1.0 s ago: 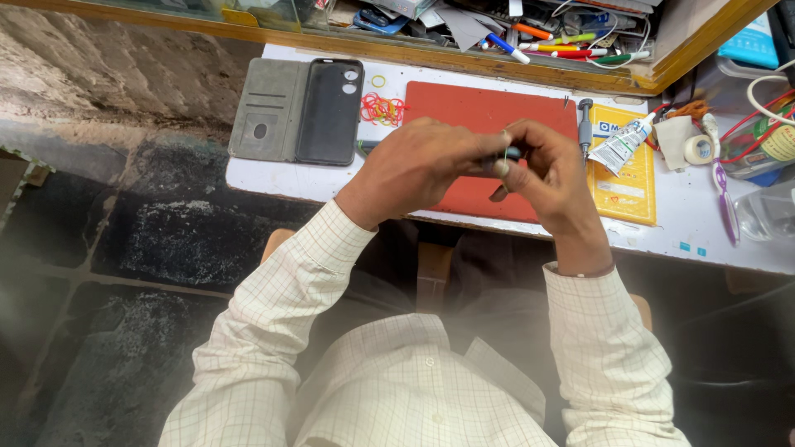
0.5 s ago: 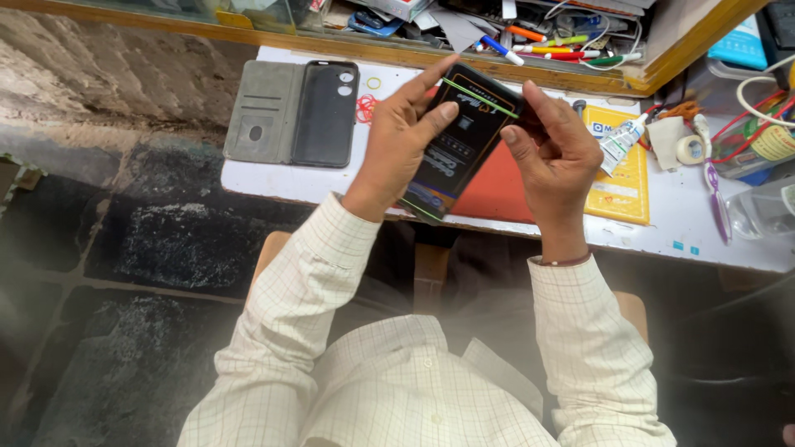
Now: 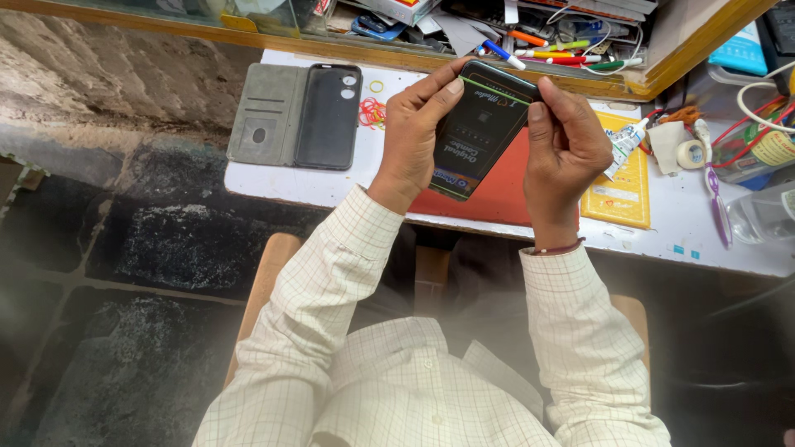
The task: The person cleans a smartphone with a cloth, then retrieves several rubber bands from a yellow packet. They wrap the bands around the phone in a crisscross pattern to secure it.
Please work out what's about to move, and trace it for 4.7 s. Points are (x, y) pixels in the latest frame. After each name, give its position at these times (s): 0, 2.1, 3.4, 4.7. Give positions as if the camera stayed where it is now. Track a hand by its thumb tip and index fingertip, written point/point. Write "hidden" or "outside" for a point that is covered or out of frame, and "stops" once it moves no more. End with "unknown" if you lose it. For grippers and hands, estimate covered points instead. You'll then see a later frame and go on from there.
black smartphone: (478, 130) (416, 176) (441, 274) (475, 236)
green rubber band: (494, 91) (410, 123) (469, 256) (511, 245)
pink rubber band: hidden hidden (520, 237) (545, 253)
left hand: (457, 86)/(469, 59) (399, 181)/(413, 157) (428, 273)/(446, 255) (442, 228)/(467, 214)

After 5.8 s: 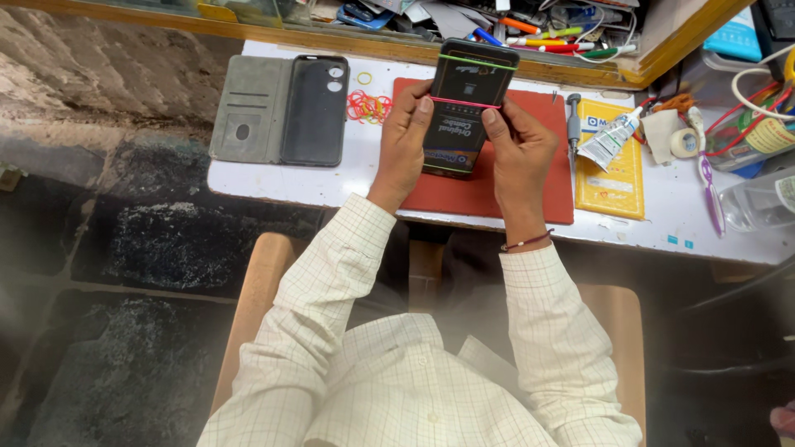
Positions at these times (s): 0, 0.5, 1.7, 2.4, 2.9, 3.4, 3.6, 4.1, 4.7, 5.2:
black smartphone: (463, 109) (485, 109) (391, 139) stops
green rubber band: (477, 62) (482, 58) (508, 143) stops
pink rubber band: (463, 103) (476, 100) hidden hidden (456, 147) stops
small red rubber band: hidden hidden hidden hidden hidden hidden (374, 65) (443, 76) stops
left hand: (426, 99)/(439, 84) (435, 111)/(440, 99) (349, 154)/(344, 141) (340, 151)/(336, 138) stops
right hand: (487, 112)/(491, 91) (489, 112)/(489, 96) (402, 114)/(404, 95) (399, 64)/(392, 59) (432, 52)/(433, 39) (374, 85)/(371, 77) (380, 70)/(384, 71) (382, 97)/(386, 88) (398, 77)/(399, 64) (379, 73)/(380, 73)

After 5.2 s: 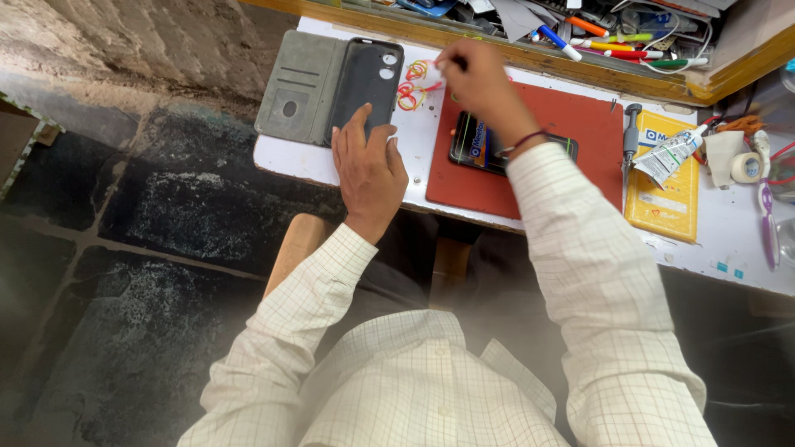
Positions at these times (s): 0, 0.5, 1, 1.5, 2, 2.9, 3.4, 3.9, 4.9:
black smartphone: (494, 147) (494, 147) (494, 147) (494, 147) (494, 147) (494, 147) (494, 147) (494, 147) (533, 160)
green rubber band: (569, 149) (569, 149) (569, 149) (569, 149) (569, 149) (569, 149) (569, 149) (575, 156) (586, 171)
pink rubber band: (543, 158) (543, 158) (543, 158) (543, 158) (543, 158) (543, 158) hidden hidden (574, 166)
pink rubber band: hidden hidden hidden hidden hidden (483, 87) (480, 108) (490, 121) (619, 171)
yellow-green rubber band: hidden hidden hidden (474, 80) (450, 102) hidden hidden hidden (444, 101)
left hand: (393, 141)/(392, 128) (464, 78)/(459, 79) (402, 85)/(407, 77) (460, 98)/(459, 89) (430, 71)/(430, 75) (478, 89)/(472, 96) (470, 102)/(468, 103) (462, 97)/(463, 102) (512, 153)/(514, 126)
right hand: (440, 68)/(439, 68) (484, 85)/(482, 86) (445, 83)/(441, 76) (476, 83)/(472, 88) (468, 90)/(474, 82) (485, 89)/(516, 69) (494, 107)/(489, 105) (541, 142)/(541, 159) (570, 200)/(622, 148)

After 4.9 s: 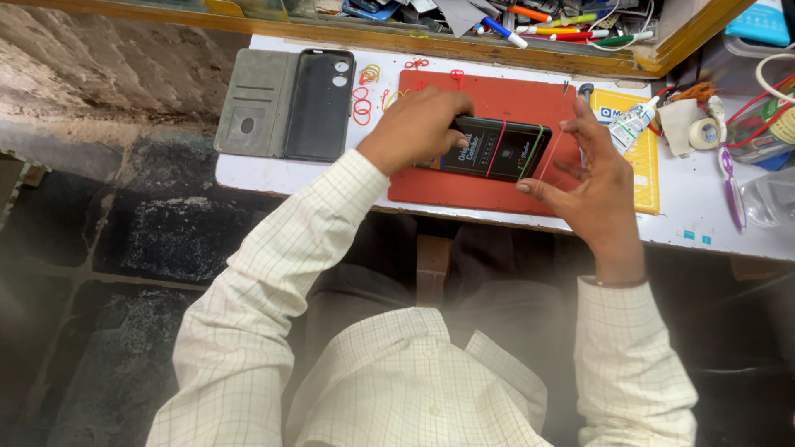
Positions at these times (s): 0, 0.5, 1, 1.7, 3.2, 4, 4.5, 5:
black smartphone: (482, 148) (465, 122) (452, 108) (468, 86) (415, 115) (445, 147) (443, 154) (450, 97)
green rubber band: (532, 153) (517, 116) (471, 149) (463, 148) (395, 188) hidden hidden (451, 162)
pink rubber band: (496, 148) (474, 123) (456, 132) (462, 122) (403, 153) hidden hidden (447, 130)
pink rubber band: (559, 149) hidden hidden (501, 106) (459, 130) (526, 169) (433, 146) (449, 81)
left hand: (462, 143)/(460, 117) (435, 121)/(430, 121) (451, 113)/(434, 51) (450, 85)/(461, 74) (391, 101)/(395, 82) (403, 157)/(401, 123) (413, 161)/(424, 144) (431, 89)/(435, 72)
right hand: (518, 182)/(559, 126) (492, 151)/(537, 88) (472, 126)/(482, 99) (484, 111)/(499, 86) (492, 185)/(502, 154) (511, 205)/(527, 131) (416, 165)/(437, 147) (472, 109)/(485, 72)

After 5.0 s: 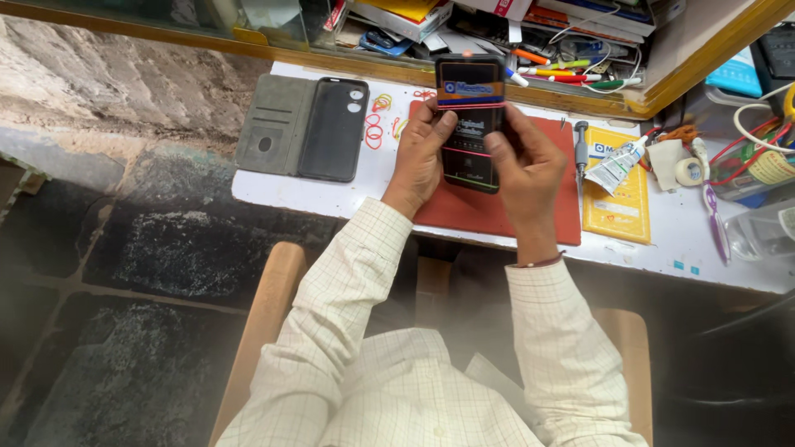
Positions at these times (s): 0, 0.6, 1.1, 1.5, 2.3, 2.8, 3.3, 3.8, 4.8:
black smartphone: (471, 122) (469, 121) (484, 130) (477, 123) (492, 134) (412, 147) (339, 196) (395, 217) (430, 218)
green rubber band: (470, 181) (465, 182) (475, 187) (467, 183) (472, 188) (430, 204) (364, 255) (396, 276) (396, 271)
pink rubber band: (467, 151) (465, 150) (476, 156) (467, 153) (477, 162) (420, 179) (354, 228) (396, 246) (411, 245)
pink rubber band: (471, 107) (470, 103) (481, 115) (480, 117) (487, 131) (414, 153) (344, 201) (396, 218) (430, 225)
small red rubber band: (470, 104) (470, 104) (470, 104) (470, 104) (470, 104) (470, 104) (466, 106) (457, 121) (421, 125)
left hand: (453, 113)/(457, 98) (453, 109)/(462, 98) (468, 115)/(473, 100) (446, 106)/(465, 103) (461, 116)/(477, 110) (384, 125)/(389, 112) (315, 172)/(318, 147) (376, 186)/(389, 164) (418, 191)/(424, 158)
right hand: (492, 133)/(506, 101) (471, 124)/(489, 121) (498, 109)/(502, 125) (490, 121)/(501, 113) (519, 130)/(517, 146) (483, 157)/(479, 143) (470, 112)/(476, 107) (460, 121)/(459, 124) (441, 181)/(433, 172)

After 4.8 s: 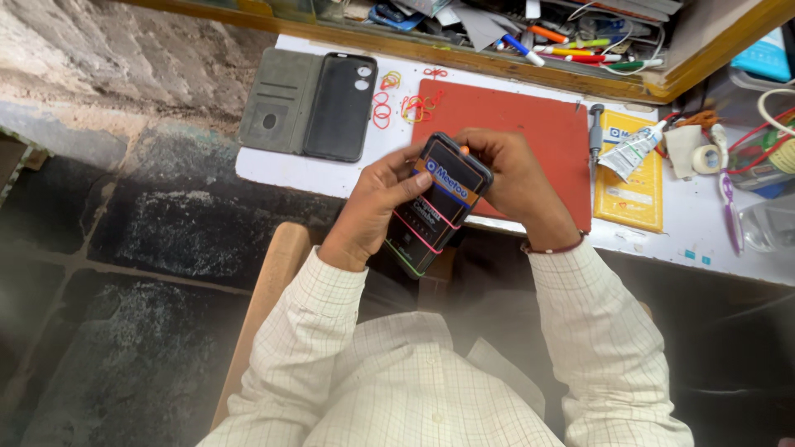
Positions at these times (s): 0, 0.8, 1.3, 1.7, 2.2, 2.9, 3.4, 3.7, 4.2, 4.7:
black smartphone: (437, 205) (470, 180) (490, 162) (459, 130) (523, 174) (533, 204) (512, 176) (485, 144) (490, 133) (495, 130)
green rubber band: (402, 258) (423, 221) (429, 198) (419, 187) (413, 176) (403, 156) (396, 158) (444, 200) (468, 181) (469, 180)
pink rubber band: (417, 232) (441, 208) (455, 189) (436, 163) (482, 200) (472, 190) (466, 184) (463, 180) (476, 160) (482, 161)
pink rubber band: (437, 212) (464, 192) (484, 175) (455, 138) (505, 195) (494, 173) (487, 160) (484, 154) (486, 137) (493, 136)
yellow-green rubber band: hidden (514, 115) (523, 103) (524, 141) (560, 193) (593, 214) (533, 174) (507, 111) (503, 101) (508, 97)
left hand: (427, 177)/(433, 143) (478, 146)/(479, 142) (511, 132)/(516, 99) (463, 81)/(470, 66) (511, 153)/(521, 112) (534, 208)/(564, 172) (521, 176)/(545, 127) (491, 104)/(493, 73) (466, 82)/(481, 76) (481, 85)/(488, 68)
right hand: (450, 168)/(442, 158) (522, 125)/(517, 122) (535, 101)/(534, 94) (585, 195)/(593, 191) (652, 235)/(673, 233) (556, 242)/(583, 172) (558, 174)/(561, 159) (553, 142)/(562, 122) (539, 118)/(549, 102) (538, 103)/(549, 86)

